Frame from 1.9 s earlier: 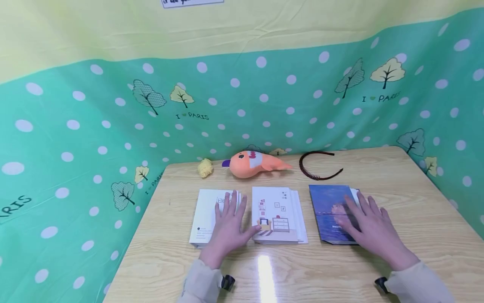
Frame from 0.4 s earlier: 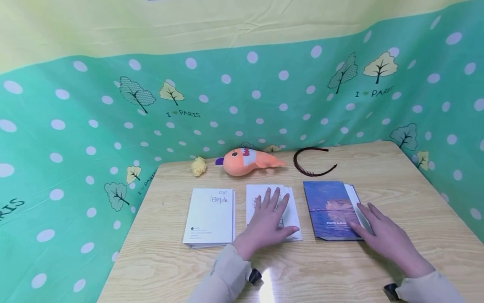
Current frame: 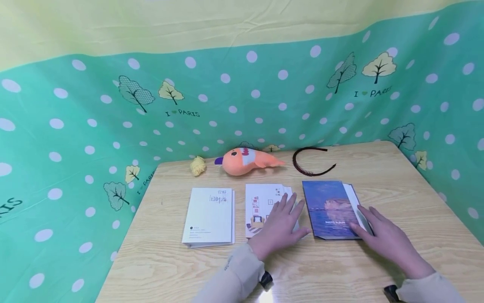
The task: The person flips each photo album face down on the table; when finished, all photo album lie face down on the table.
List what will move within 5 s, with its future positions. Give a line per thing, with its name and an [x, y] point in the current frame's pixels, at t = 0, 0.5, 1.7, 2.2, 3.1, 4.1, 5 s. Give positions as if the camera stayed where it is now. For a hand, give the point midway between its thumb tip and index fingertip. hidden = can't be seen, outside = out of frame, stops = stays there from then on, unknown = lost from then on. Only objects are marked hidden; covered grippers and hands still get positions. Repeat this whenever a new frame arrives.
blue photo album with seascape cover: [330, 210] [330, 210] [330, 210] [334, 209] [337, 207] [335, 199] [329, 198]
left hand: [306, 216] [318, 214] [330, 220] [332, 221] [332, 220] [342, 210] [337, 197]
right hand: [355, 217] [357, 215] [368, 208] [370, 208] [371, 205] [362, 198] [346, 199]

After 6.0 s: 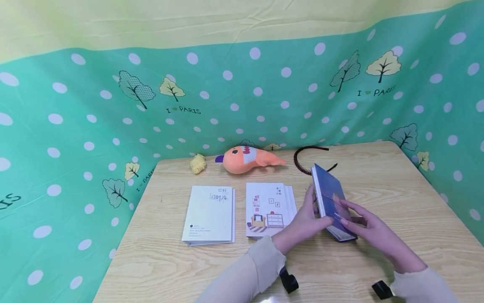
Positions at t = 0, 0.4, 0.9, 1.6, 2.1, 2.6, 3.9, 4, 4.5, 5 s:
left hand: [324, 201] [319, 201] [321, 208] [323, 212] [318, 219] [315, 217] [261, 211] [261, 210] [262, 208] [264, 215]
right hand: [341, 210] [344, 213] [351, 214] [352, 217] [351, 218] [345, 209] [299, 211] stops

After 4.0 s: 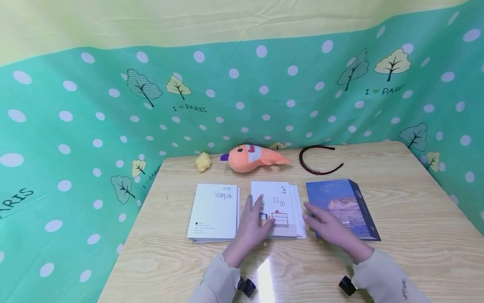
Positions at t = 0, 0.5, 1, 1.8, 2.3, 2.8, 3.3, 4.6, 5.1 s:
white photo album with furniture illustration: [275, 210] [275, 210] [275, 210] [275, 210] [275, 210] [275, 210] [274, 207] [282, 201] [280, 201]
left hand: [265, 209] [267, 207] [269, 214] [269, 215] [269, 215] [269, 215] [270, 214] [283, 207] [281, 206]

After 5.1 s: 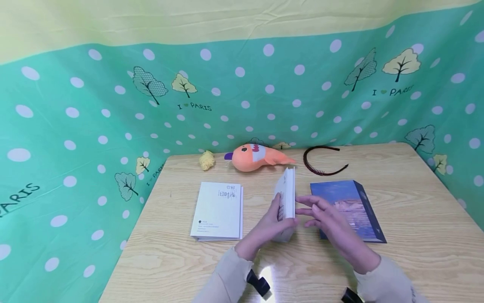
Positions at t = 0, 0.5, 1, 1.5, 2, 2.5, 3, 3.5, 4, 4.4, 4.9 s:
left hand: [285, 206] [281, 206] [273, 203] [265, 202] [262, 204] [261, 205] [272, 214] [272, 217] [271, 220] [269, 221] [259, 215]
right hand: [304, 204] [293, 215] [293, 223] [295, 219] [294, 219] [294, 218] [295, 218] [298, 221] [298, 223] [296, 223] [287, 220]

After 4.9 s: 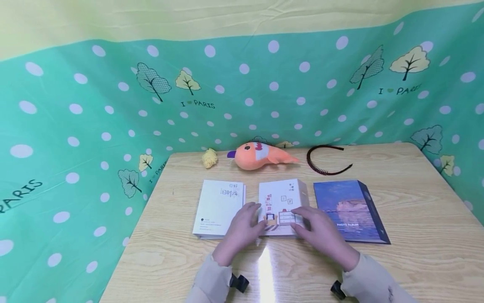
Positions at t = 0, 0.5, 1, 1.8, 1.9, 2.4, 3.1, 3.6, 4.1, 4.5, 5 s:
left hand: [261, 214] [247, 208] [223, 203] [209, 206] [209, 207] [210, 206] [210, 205] [209, 205] [209, 205] [210, 206] [222, 207]
right hand: [290, 219] [277, 216] [263, 218] [242, 225] [240, 226] [239, 225] [244, 221] [243, 221] [241, 222] [241, 221] [245, 218]

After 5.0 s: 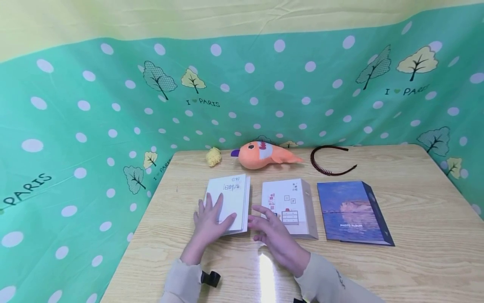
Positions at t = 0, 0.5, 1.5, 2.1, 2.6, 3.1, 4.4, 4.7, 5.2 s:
left hand: [225, 206] [234, 207] [232, 205] [229, 203] [224, 204] [213, 203] [209, 206] [214, 210] [219, 215]
right hand: [248, 217] [251, 214] [244, 214] [239, 224] [238, 226] [240, 225] stops

